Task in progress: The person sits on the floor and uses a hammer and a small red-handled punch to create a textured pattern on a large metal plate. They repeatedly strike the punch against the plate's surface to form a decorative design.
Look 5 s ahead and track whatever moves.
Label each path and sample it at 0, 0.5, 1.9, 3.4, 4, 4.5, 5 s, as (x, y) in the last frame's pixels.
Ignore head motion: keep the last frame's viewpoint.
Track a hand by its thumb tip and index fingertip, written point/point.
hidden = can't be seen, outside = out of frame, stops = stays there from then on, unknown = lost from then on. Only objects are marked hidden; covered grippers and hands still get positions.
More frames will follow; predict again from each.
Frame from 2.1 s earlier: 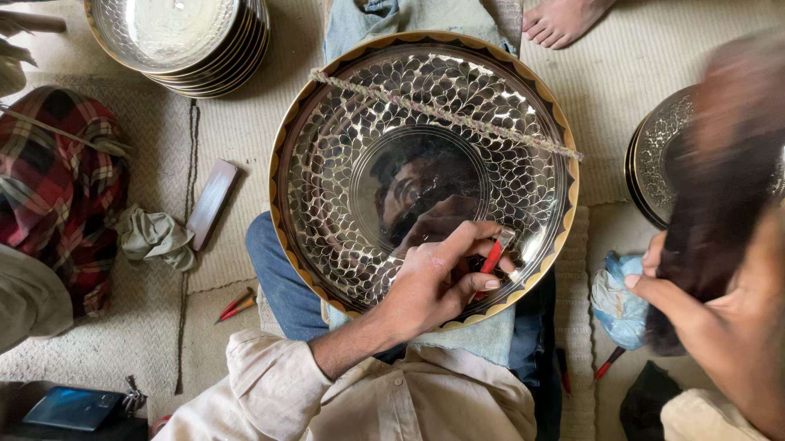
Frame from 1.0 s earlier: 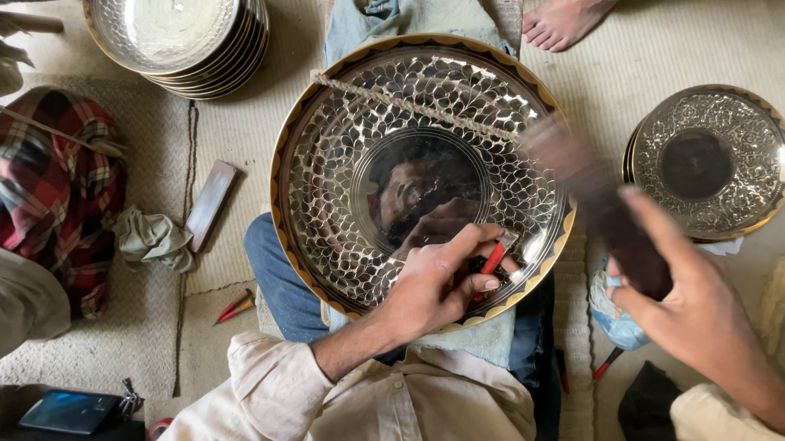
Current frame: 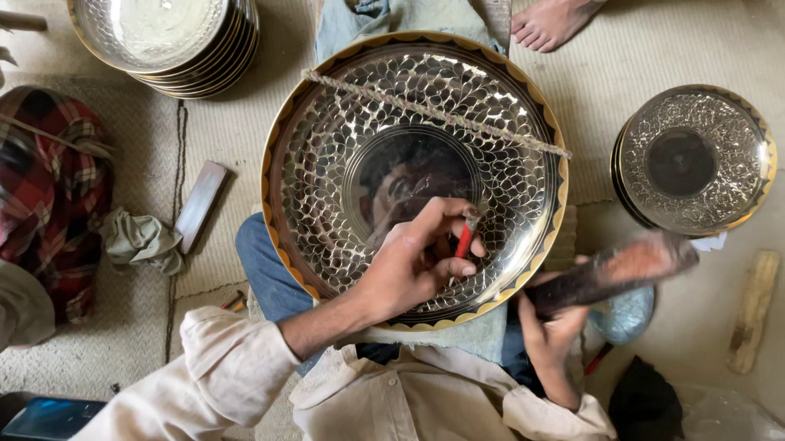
dark wooden mallet stick: (610, 273) (670, 211) (585, 203) (577, 209) (619, 204) (581, 248) (571, 267)
small red-handled punch: (465, 240) (475, 249) (476, 248) (479, 253) (478, 254) (478, 258) (478, 263)
left hand: (460, 259)/(471, 210) (471, 269)/(486, 221) (474, 269)/(485, 224) (473, 271)/(494, 228) (471, 272)/(494, 229) (467, 272)/(496, 233) (460, 275)/(500, 241)
right hand: (524, 293)/(558, 267) (598, 292)/(662, 243) (599, 287)/(599, 201) (586, 286)/(588, 212) (599, 292)/(622, 211) (598, 306)/(621, 229) (608, 323)/(631, 254)

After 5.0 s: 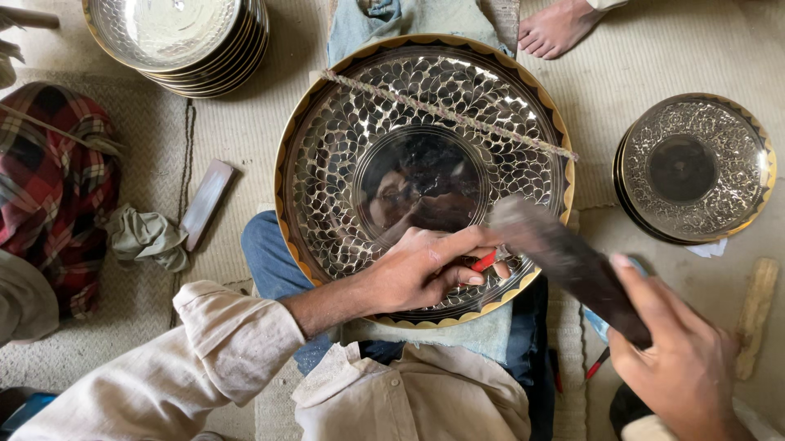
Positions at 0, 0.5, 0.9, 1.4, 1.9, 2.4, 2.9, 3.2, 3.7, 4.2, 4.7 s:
dark wooden mallet stick: (574, 267) (717, 288) (547, 228) (594, 222) (552, 253) (616, 243) (560, 258) (612, 252) (557, 257) (642, 222) (544, 248)
left hand: (466, 273)/(506, 239) (471, 273)/(500, 236) (470, 268)/(497, 236) (466, 267)/(499, 236) (469, 268)/(509, 233) (470, 270)/(505, 235) (470, 275)/(496, 253) (470, 271)/(506, 237) (475, 276)/(512, 245) (475, 274)/(517, 242) (467, 276)/(507, 247)
right hand: (611, 323)/(634, 254) (624, 295)/(707, 265) (582, 292)/(598, 213) (579, 298)/(618, 207) (589, 304)/(620, 228) (589, 309)/(637, 228) (601, 312)/(621, 239) (599, 313)/(633, 251) (583, 309)/(624, 250) (576, 294)/(623, 234) (582, 302)/(606, 234)

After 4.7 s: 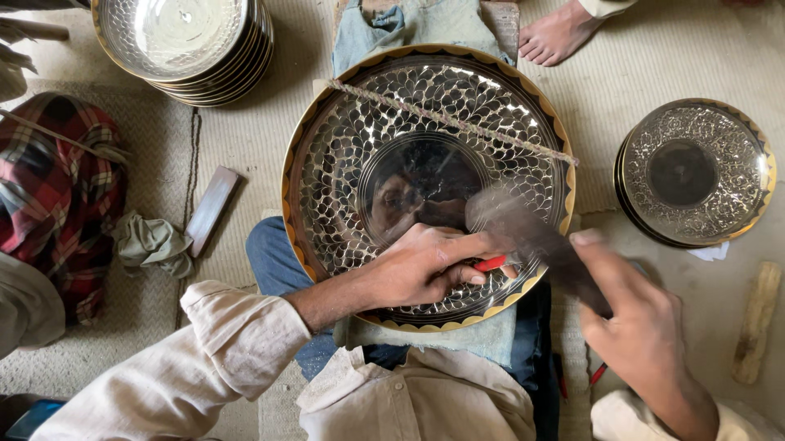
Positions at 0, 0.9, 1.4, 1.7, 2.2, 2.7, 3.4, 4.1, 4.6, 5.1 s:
dark wooden mallet stick: (543, 249) (618, 294) (696, 317) (551, 263) (589, 254) (657, 249) (603, 287) (592, 284) (620, 264) (685, 255)
small red-handled punch: (492, 263) (488, 254) (496, 264) (493, 263) (498, 265) (499, 263) (495, 246) (504, 261) stops
left hand: (467, 277)/(507, 248) (476, 272)/(509, 233) (474, 277)/(520, 252) (462, 274)/(513, 251) (462, 277)/(525, 248) (473, 277)/(523, 248) (488, 271)/(512, 228) (492, 282)/(527, 250) (492, 283)/(534, 251) (492, 282)/(533, 250)
right hand: (582, 301)/(604, 233) (544, 327)/(580, 306) (590, 327)/(708, 316) (584, 319)/(628, 265) (579, 310)/(619, 251) (584, 314)/(629, 252) (535, 306)/(568, 292) (598, 330)/(642, 299) (583, 316)/(640, 261) (580, 312)/(631, 265)

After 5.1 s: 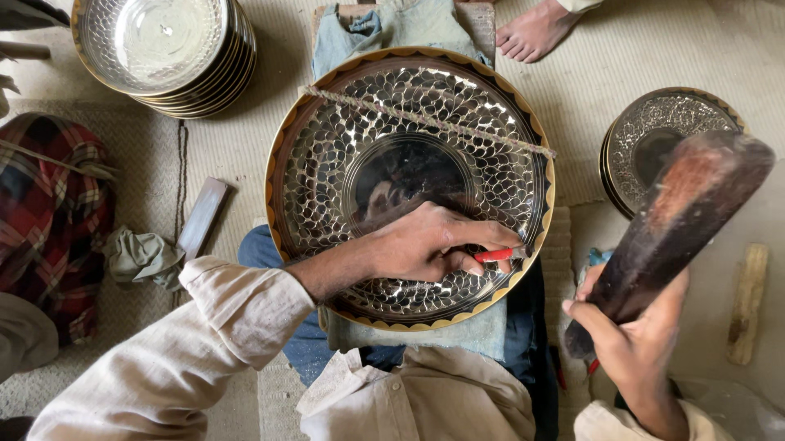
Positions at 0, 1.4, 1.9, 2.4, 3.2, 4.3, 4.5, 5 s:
dark wooden mallet stick: (665, 239) (679, 232) (581, 242) (595, 246) (725, 282) (677, 172) (606, 196) (530, 218)
small red-handled punch: (495, 255) (496, 254) (497, 254) (479, 226) (480, 229) stops
left hand: (480, 276)/(518, 241) (476, 270)/(521, 239) (467, 268)/(517, 239) (465, 243)/(491, 207) (464, 243)/(488, 215) (462, 242)/(491, 211) (460, 244)/(492, 213) (460, 247)/(485, 221)
right hand: (569, 301)/(614, 251) (575, 292)/(626, 247) (576, 295)/(631, 251) (587, 284)/(640, 240) (679, 273)/(674, 282) (590, 251)/(659, 179) (585, 255)/(630, 202) (581, 257)/(606, 183)

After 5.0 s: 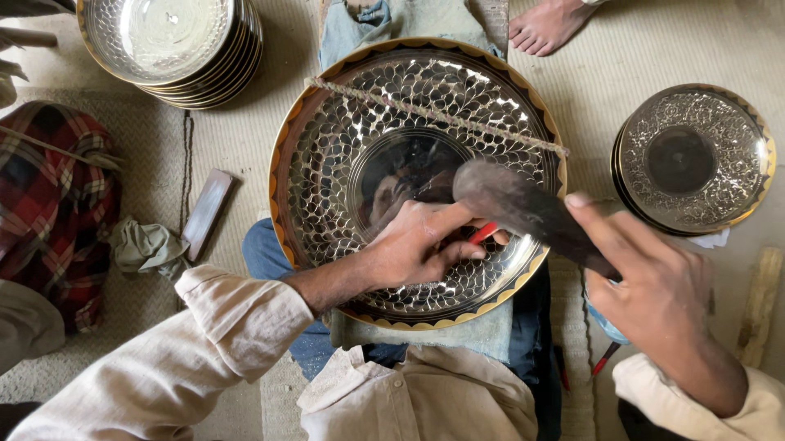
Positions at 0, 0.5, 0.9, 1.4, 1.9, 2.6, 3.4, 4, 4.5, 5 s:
dark wooden mallet stick: (540, 218) (597, 206) (593, 216) (635, 283) (713, 312) (635, 229) (633, 230) (627, 235) (599, 241) (632, 224)
small red-handled punch: (485, 232) (487, 235) (487, 239) (496, 251) (496, 259) (499, 259) (501, 259) (501, 260) (497, 246) (500, 249)
left hand: (467, 246)/(494, 220) (472, 250)/(500, 218) (472, 253)/(504, 219) (485, 269)/(513, 233) (490, 287)/(514, 237) (495, 287)/(522, 236) (494, 285)/(521, 240) (495, 283)/(524, 239) (487, 266)/(512, 224) (493, 271)/(517, 229)
right hand: (591, 258)/(620, 184) (599, 269)/(614, 191) (602, 280)/(616, 201) (539, 298)/(577, 282) (619, 311)/(727, 288) (591, 298)/(635, 233) (595, 300)/(636, 225) (600, 302)/(641, 229) (600, 296)/(637, 229) (593, 295)/(643, 214)

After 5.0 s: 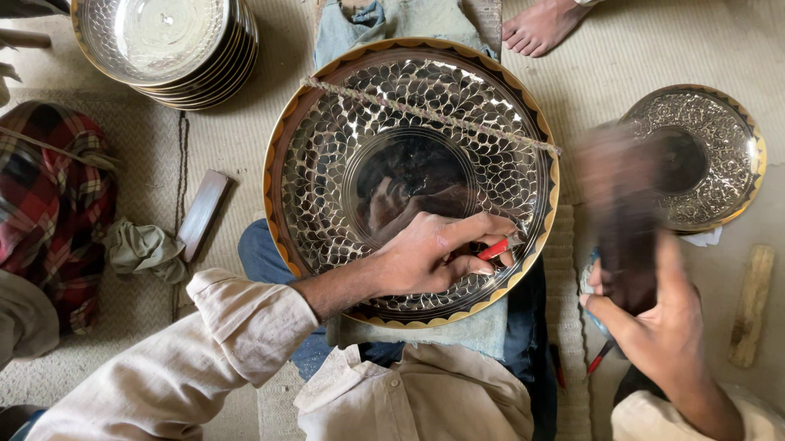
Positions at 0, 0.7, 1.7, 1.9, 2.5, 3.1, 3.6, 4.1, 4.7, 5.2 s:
dark wooden mallet stick: (626, 223) (562, 250) (640, 249) (651, 255) (649, 241) (580, 269) (586, 279) (650, 218) (558, 226) (589, 232)
small red-handled punch: (495, 249) (493, 251) (500, 261) (501, 262) (501, 262) (499, 265) (487, 252) (397, 286) (348, 240) hidden
left hand: (489, 271)/(512, 229) (488, 270)/(516, 232) (488, 281)/(528, 244) (484, 279)/(523, 245) (480, 278)/(527, 245) (473, 276)/(525, 249) (463, 267)/(510, 236) (409, 296)/(406, 273) (347, 245)/(352, 225) outside
right hand: (588, 294)/(637, 214) (597, 304)/(604, 237) (589, 313)/(643, 248) (591, 313)/(659, 238) (605, 317)/(635, 251) (607, 318)/(649, 255) (578, 315)/(615, 277) (552, 265)/(576, 241) (504, 284)/(523, 269) (525, 288)/(554, 264)

